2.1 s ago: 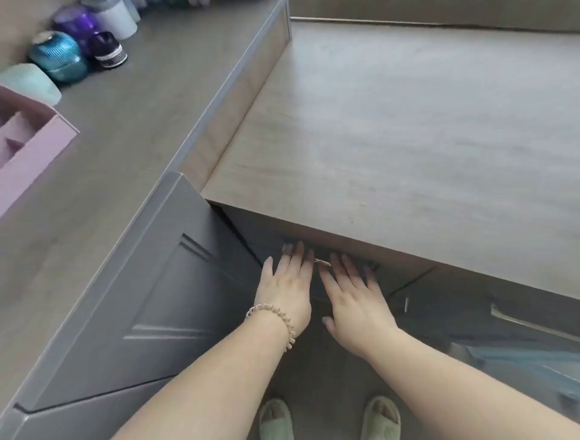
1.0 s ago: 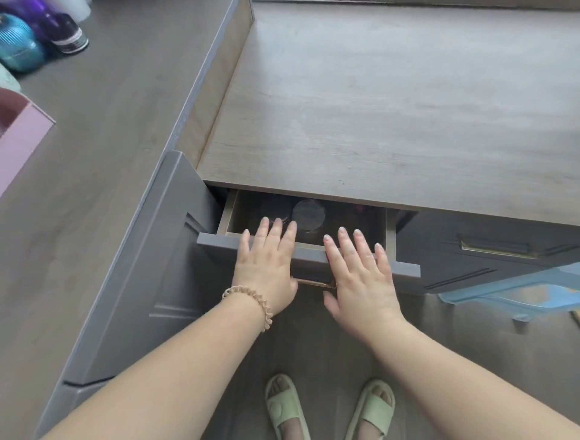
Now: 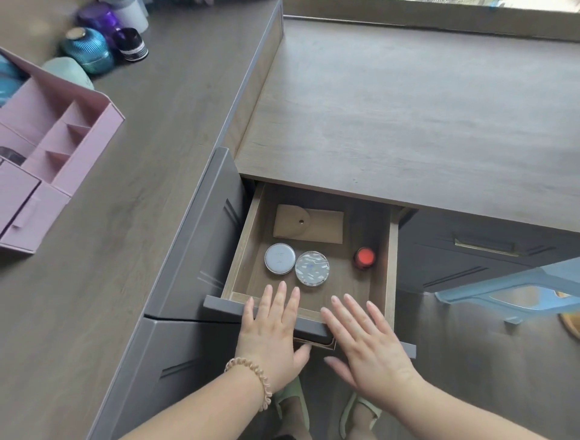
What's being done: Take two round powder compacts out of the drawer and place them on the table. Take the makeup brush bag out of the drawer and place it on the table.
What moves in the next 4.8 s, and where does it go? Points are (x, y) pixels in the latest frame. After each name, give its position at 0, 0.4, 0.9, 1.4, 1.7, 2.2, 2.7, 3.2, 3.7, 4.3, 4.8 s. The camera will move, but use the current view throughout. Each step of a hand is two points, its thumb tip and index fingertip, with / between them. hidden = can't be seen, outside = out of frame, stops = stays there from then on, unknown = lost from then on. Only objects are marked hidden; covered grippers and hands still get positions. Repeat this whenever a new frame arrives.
gray-fronted wooden drawer: (311, 268) (326, 271) stops
smooth silver round compact: (280, 259) (283, 258) (285, 258) (340, 218) (500, 186) outside outside outside stops
patterned clear-lidded round compact: (312, 269) (312, 269) (307, 271) (384, 232) (555, 209) outside outside outside stops
left hand: (312, 336)/(297, 282) (298, 257)/(299, 222) (281, 264)/(283, 246) (356, 236)/(334, 188) (521, 211)/(506, 154) outside outside outside outside (343, 263)/(315, 233) (313, 257)/(294, 231)
right hand: (327, 360)/(329, 313) (314, 274)/(314, 241) (310, 280)/(304, 246) (379, 259)/(383, 207) (542, 241)/(553, 181) outside outside outside outside (376, 263)/(357, 232) (319, 233)/(313, 227)

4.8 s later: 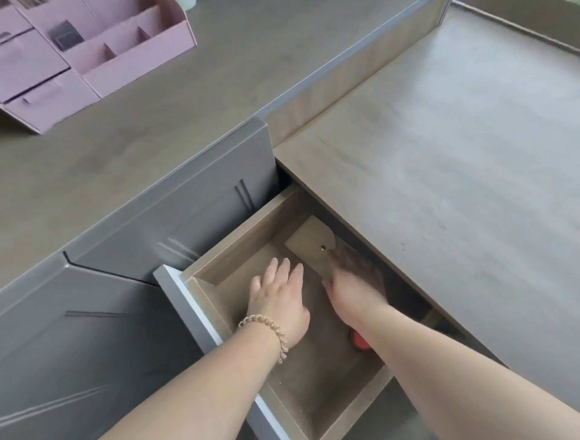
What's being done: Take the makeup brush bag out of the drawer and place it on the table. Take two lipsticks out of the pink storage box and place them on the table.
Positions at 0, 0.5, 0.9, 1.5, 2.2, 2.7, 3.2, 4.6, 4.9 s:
beige makeup brush pouch: (328, 253) (304, 276) (298, 265) outside hidden outside outside hidden hidden
left hand: (301, 297)/(300, 255) (295, 289)/(282, 260) (293, 275)/(275, 267) unknown
right hand: (328, 276)/(328, 264) (324, 292)/(317, 254) (316, 292)/(307, 263) unknown

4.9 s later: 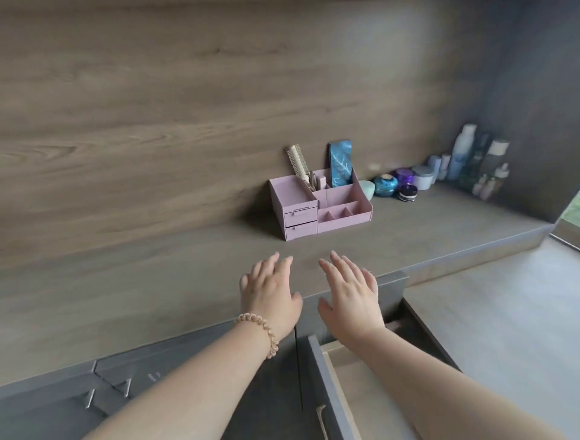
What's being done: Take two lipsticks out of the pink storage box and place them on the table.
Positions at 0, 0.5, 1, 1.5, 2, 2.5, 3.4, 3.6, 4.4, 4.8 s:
small pink organizer drawer: (301, 230) (301, 230) (298, 230) (301, 237) (304, 240) (308, 246) stops
black lipstick with silver tube: hidden hidden hidden (283, 209) (283, 209) (283, 209) (295, 237) (297, 232) (449, 269) outside
black square lipstick cap: hidden hidden hidden (288, 214) (288, 214) hidden hidden hidden (454, 268) outside
slim pink lipstick with cream cap: hidden hidden hidden hidden (297, 226) (303, 227) (315, 228) (323, 229) (479, 292) outside
left hand: (296, 286)/(290, 250) (280, 234)/(281, 203) (277, 231)/(287, 206) (276, 236)/(287, 207) (275, 228)/(286, 207) (276, 229)/(286, 207) (313, 243)/(296, 243) (316, 245)/(299, 240) (450, 289)/(467, 264) outside
right hand: (321, 292)/(320, 255) (302, 249)/(295, 221) (303, 243)/(299, 229) (310, 250)/(307, 243) (305, 247)/(310, 252) (295, 235)/(296, 232) (320, 238)/(326, 244) (321, 234)/(324, 239) (471, 302)/(477, 287) outside

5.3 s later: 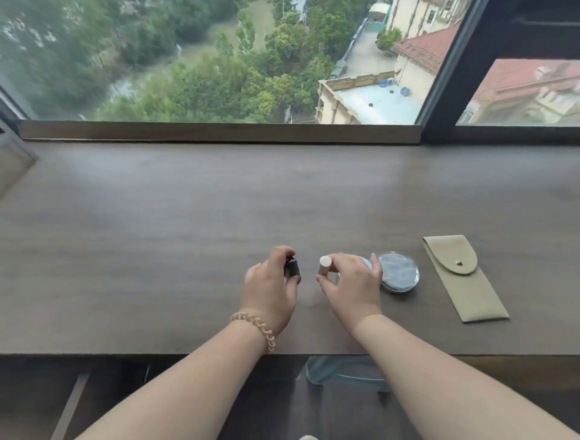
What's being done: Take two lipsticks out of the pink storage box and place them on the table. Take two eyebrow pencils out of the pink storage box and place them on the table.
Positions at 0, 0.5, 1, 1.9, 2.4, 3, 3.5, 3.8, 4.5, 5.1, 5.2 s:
black lipstick with silver tube: (292, 271) (311, 267) (314, 273) stops
black square lipstick cap: (291, 266) (312, 262) (316, 266) stops
pair of dark brown eyebrow pencils: outside outside outside outside outside outside outside outside outside outside (74, 263)
left hand: (296, 275)/(292, 254) (311, 271)/(313, 251) (298, 284)/(291, 235) outside outside outside outside outside outside outside (38, 277)/(48, 294)
right hand: (320, 271)/(323, 273) (323, 271)/(329, 268) (315, 269)/(323, 234) outside outside outside outside outside outside outside (87, 258)/(92, 255)

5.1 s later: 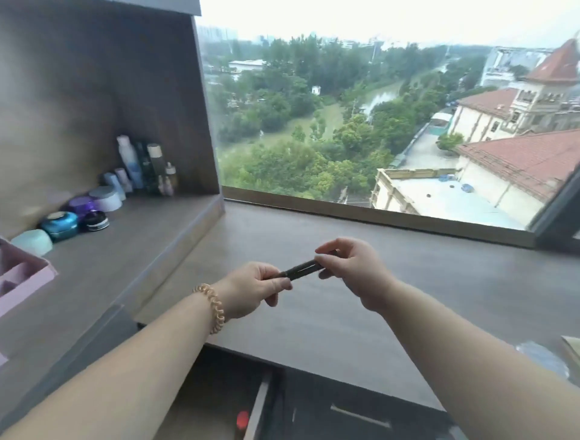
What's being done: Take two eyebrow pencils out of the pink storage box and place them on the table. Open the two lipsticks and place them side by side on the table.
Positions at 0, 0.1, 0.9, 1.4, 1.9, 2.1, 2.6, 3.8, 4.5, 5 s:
black lipstick with silver tube: hidden hidden (468, 347) (468, 347) (468, 347) (468, 347) (468, 347) (509, 314) outside outside
black square lipstick cap: hidden hidden (473, 341) (473, 341) (473, 341) (473, 341) (473, 341) (508, 297) (571, 268) (522, 227)
pair of dark brown eyebrow pencils: (304, 269) (375, 295) outside outside outside outside outside stops
left hand: (287, 281)/(289, 292) (353, 297)/(353, 309) outside outside outside outside (563, 366)/(546, 359) (527, 308)/(521, 308) outside (524, 213)/(530, 218)
right hand: (315, 259)/(314, 257) (385, 292)/(387, 291) outside outside outside outside outside/(573, 365) (543, 313)/(521, 306) outside outside

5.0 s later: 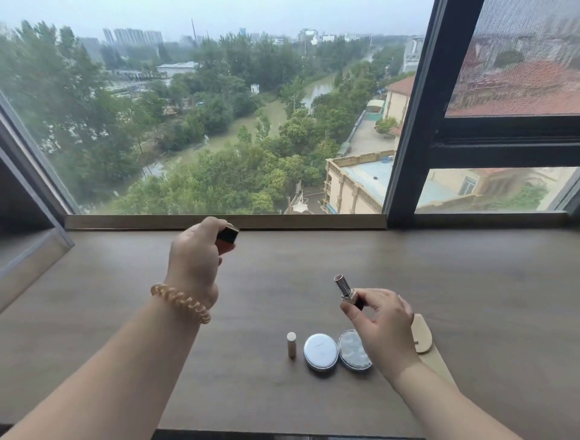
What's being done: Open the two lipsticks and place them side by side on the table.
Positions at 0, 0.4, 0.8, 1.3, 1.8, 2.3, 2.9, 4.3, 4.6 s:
black lipstick with silver tube: (349, 293) (322, 282) (310, 291) (291, 292) (276, 301) (274, 341) (278, 356) (269, 357) (269, 357)
black square lipstick cap: (227, 236) (291, 279) (284, 281) (267, 285) (257, 298) (261, 343) (259, 363) (254, 362) (254, 362)
slim pink lipstick with cream cap: (291, 345) (291, 345) (291, 345) (291, 345) (291, 345) (291, 345) (292, 341) (296, 294) (304, 294)
left hand: (223, 222)/(231, 226) (325, 277)/(310, 285) (315, 278)/(310, 287) (299, 283)/(292, 289) (284, 297)/(280, 298) (282, 344)/(276, 337) (280, 362)/(270, 346) (301, 295)/(300, 302) (305, 288)/(310, 304)
right hand: (342, 302)/(344, 304) (312, 294)/(320, 286) (315, 289)/(302, 300) (277, 311)/(289, 278) (275, 317)/(286, 285) (288, 345)/(292, 324) (287, 344)/(287, 334) (296, 262)/(311, 297) (309, 264)/(305, 298)

